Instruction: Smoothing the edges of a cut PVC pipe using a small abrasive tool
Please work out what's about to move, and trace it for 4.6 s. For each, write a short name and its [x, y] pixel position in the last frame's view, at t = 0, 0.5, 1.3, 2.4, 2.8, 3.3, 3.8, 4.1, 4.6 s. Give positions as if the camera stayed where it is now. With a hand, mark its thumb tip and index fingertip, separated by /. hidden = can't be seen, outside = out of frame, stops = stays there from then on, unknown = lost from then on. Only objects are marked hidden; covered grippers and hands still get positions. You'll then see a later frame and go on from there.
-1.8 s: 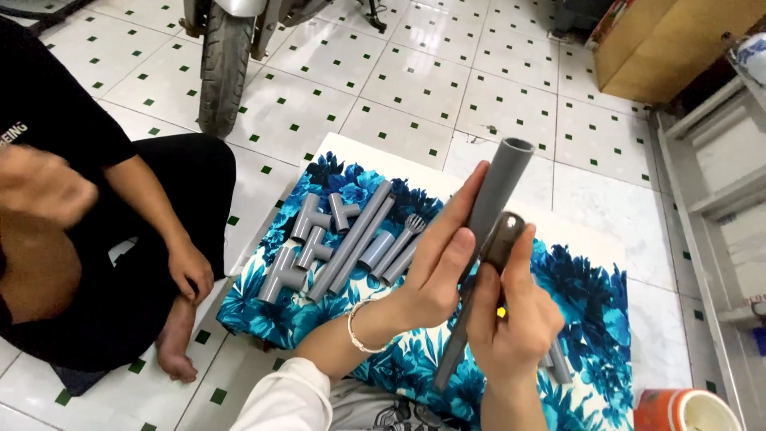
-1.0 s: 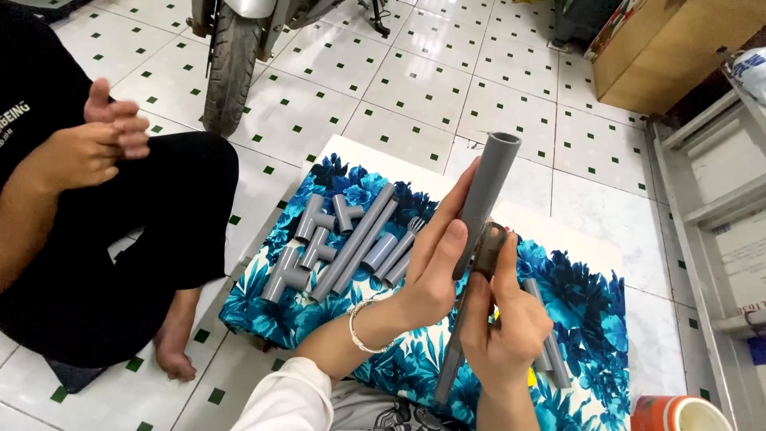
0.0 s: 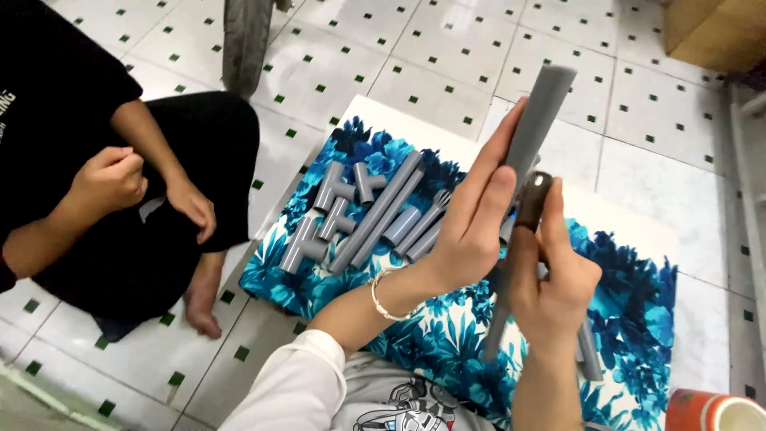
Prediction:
short gray PVC pipe: [534, 129] [442, 253] [439, 280] [439, 280] [439, 280] [439, 280] [439, 280] [450, 278] [535, 170]
dark metal file: [516, 266] [492, 278] [482, 234] [482, 234] [482, 234] [491, 263] [509, 265] [543, 237] [675, 166]
gray PVC tee fitting: [302, 244] [302, 244] [291, 235] [388, 225] [312, 203] [307, 220] [321, 233] stops
long gray PVC pipe: [376, 211] [376, 211] [379, 200] [499, 262] [421, 175] [381, 184] stops
left hand: [510, 176]/[521, 109] [425, 280]/[439, 247] [295, 226]/[289, 214] [412, 240]/[394, 205] [320, 191]/[312, 183] [328, 214]/[304, 192] [416, 262]/[414, 246] [447, 297]/[436, 272] [512, 177]/[533, 176]
right hand: [526, 232]/[558, 182] [500, 241]/[502, 208] [340, 264]/[332, 244] [423, 256]/[413, 225] [454, 232]/[462, 200] [483, 285]/[497, 259] [506, 276]/[503, 256] [544, 248]/[544, 219] [643, 194]/[656, 154]

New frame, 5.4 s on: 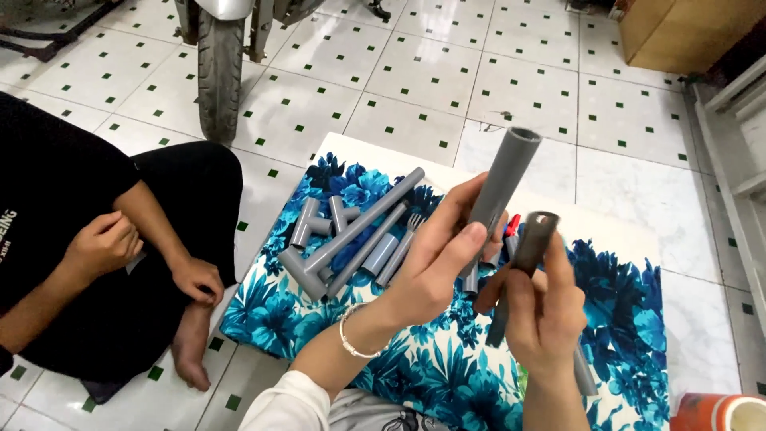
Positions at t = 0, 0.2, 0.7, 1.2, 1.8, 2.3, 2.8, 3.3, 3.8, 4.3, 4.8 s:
short gray PVC pipe: [497, 192] [495, 191] [485, 197] [477, 196] [477, 183] [459, 190] [467, 189] [467, 200] [344, 142] [483, 194] [496, 197]
dark metal file: [519, 275] [504, 290] [504, 286] [498, 301] [504, 263] [474, 263] [492, 284] [493, 274] [511, 289] [504, 301] [504, 296]
left hand: [478, 228]/[499, 176] [475, 232]/[497, 176] [467, 194]/[511, 165] [452, 201]/[498, 183] [460, 185]/[502, 174] [439, 193]/[470, 182] [437, 186]/[484, 182] [435, 186]/[481, 210] [340, 156]/[381, 133] [465, 215]/[494, 182] [479, 232]/[501, 179]
right hand: [517, 272]/[548, 219] [508, 278]/[536, 216] [505, 267]/[536, 212] [493, 278]/[519, 227] [505, 273]/[513, 216] [473, 276]/[478, 214] [489, 274]/[493, 218] [489, 267]/[495, 227] [505, 263]/[507, 219] [504, 281]/[520, 241] [498, 278]/[535, 227]

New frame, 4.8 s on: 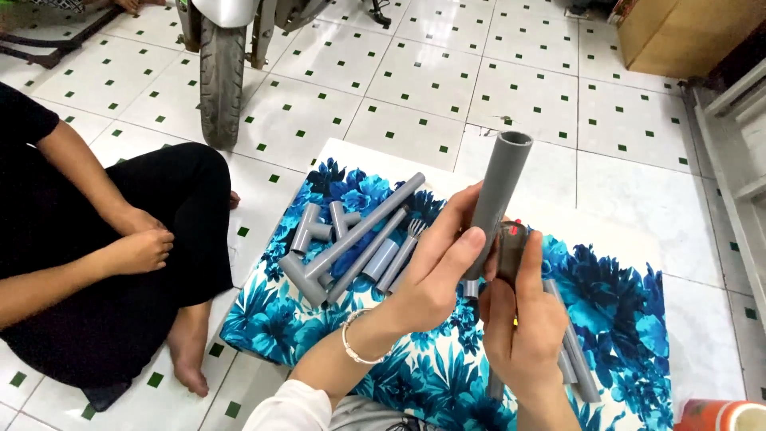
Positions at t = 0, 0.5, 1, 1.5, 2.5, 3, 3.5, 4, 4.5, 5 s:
short gray PVC pipe: [494, 201] [500, 195] [488, 200] [484, 201] [469, 192] [455, 196] [475, 189] [494, 193] [475, 197] [473, 183]
dark metal file: [504, 299] [504, 302] [495, 302] [494, 300] [486, 293] [474, 305] [485, 296] [501, 288] [485, 297] [483, 303]
left hand: [478, 235]/[499, 183] [488, 245]/[493, 175] [482, 246]/[480, 178] [477, 247]/[475, 178] [462, 243]/[459, 177] [456, 243]/[453, 177] [468, 239]/[468, 174] [474, 237]/[476, 174] [469, 243]/[467, 177] [467, 226]/[467, 165]
right hand: [498, 281]/[533, 231] [495, 281]/[529, 234] [486, 282]/[522, 239] [483, 284]/[516, 241] [474, 281]/[510, 235] [464, 283]/[497, 239] [475, 276]/[509, 238] [487, 277]/[523, 232] [474, 280]/[513, 235] [476, 273]/[505, 225]

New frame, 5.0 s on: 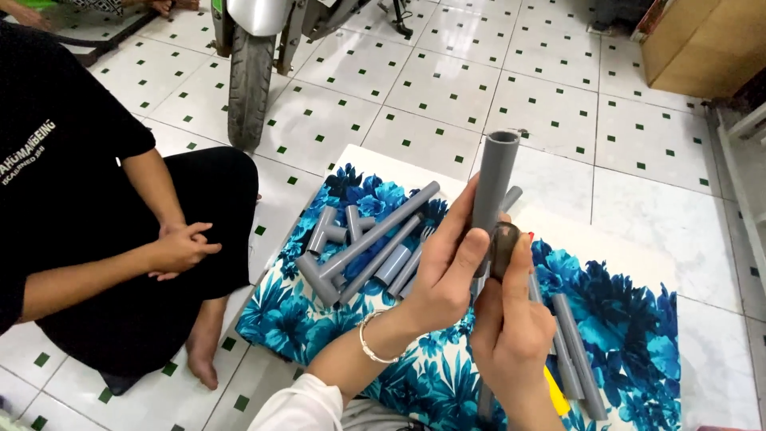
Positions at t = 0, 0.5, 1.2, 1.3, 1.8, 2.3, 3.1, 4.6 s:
short gray PVC pipe: [491, 194] [514, 187] [500, 166] [492, 160] [528, 159] [525, 175] [514, 186] [531, 189]
dark metal file: [494, 311] [533, 295] [524, 257] [521, 249] [540, 257] [526, 272] [519, 289] [525, 292]
left hand: [483, 236]/[486, 177] [510, 223]/[514, 168] [510, 194]/[505, 158] [509, 201]/[501, 157] [538, 205]/[535, 152] [535, 217]/[537, 159] [502, 217]/[507, 157] [504, 209]/[520, 211]
right hand: [489, 282]/[520, 237] [521, 277]/[535, 219] [511, 253]/[528, 195] [510, 249]/[527, 193] [531, 260]/[547, 203] [521, 281]/[546, 228] [513, 291]/[537, 230] [515, 299]/[552, 242]

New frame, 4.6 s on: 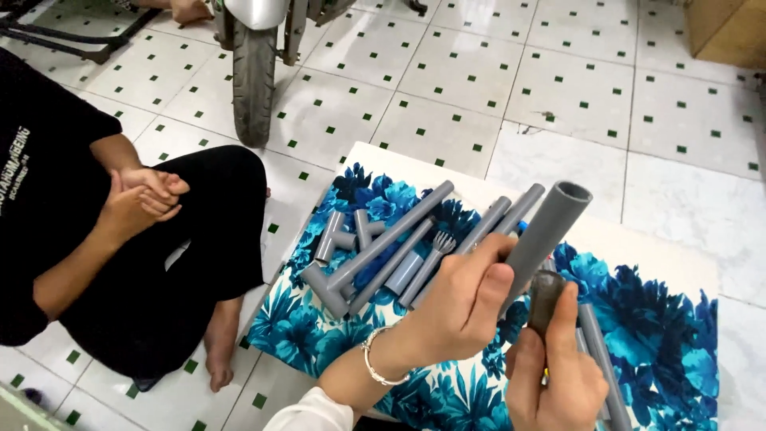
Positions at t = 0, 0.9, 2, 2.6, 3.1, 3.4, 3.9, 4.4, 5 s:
short gray PVC pipe: [541, 243] [506, 229] [501, 250] [496, 247] [484, 234] [492, 237] [475, 230] [467, 226] [469, 222]
dark metal file: [535, 335] [509, 338] [509, 351] [509, 340] [499, 338] [502, 337] [490, 337] [485, 321] [486, 294]
left hand: [510, 268]/[529, 261] [493, 253]/[519, 247] [487, 267]/[514, 259] [484, 268]/[505, 265] [477, 260]/[498, 255] [479, 266]/[500, 258] [463, 256]/[488, 253] [454, 251]/[481, 246] [456, 242]/[478, 243]
right hand: [525, 339]/[565, 286] [505, 319]/[539, 274] [503, 318]/[537, 271] [501, 313]/[533, 268] [492, 313]/[522, 271] [496, 313]/[527, 273] [487, 315]/[515, 272] [481, 313]/[509, 267] [483, 306]/[510, 256]

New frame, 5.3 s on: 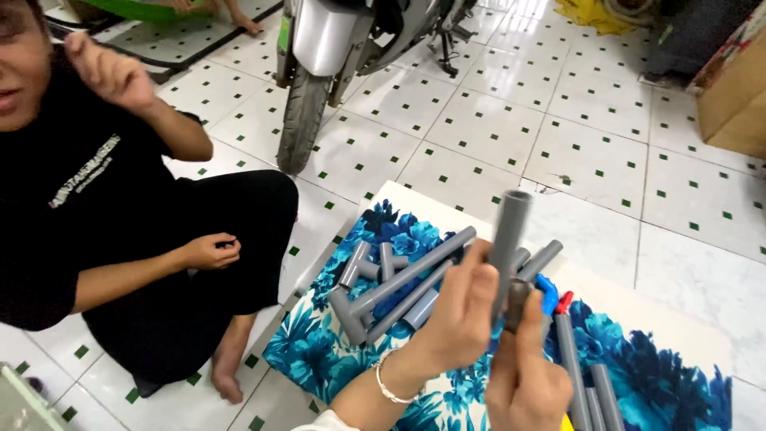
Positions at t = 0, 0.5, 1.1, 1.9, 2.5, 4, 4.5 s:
short gray PVC pipe: [505, 251] [518, 266] [525, 266] [511, 258] [516, 259] [518, 272] [506, 253]
dark metal file: [511, 329] [524, 336] [529, 338] [523, 323] [524, 329] [525, 353] [519, 355]
left hand: [494, 273]/[513, 276] [500, 279]/[521, 280] [506, 282]/[524, 289] [496, 273]/[515, 273] [506, 278]/[523, 271] [508, 287]/[528, 286] [490, 273]/[511, 271]
right hand: [509, 343]/[538, 296] [517, 344]/[550, 298] [522, 344]/[556, 299] [519, 333]/[554, 287] [527, 347]/[555, 299] [514, 357]/[547, 312] [519, 365]/[543, 312]

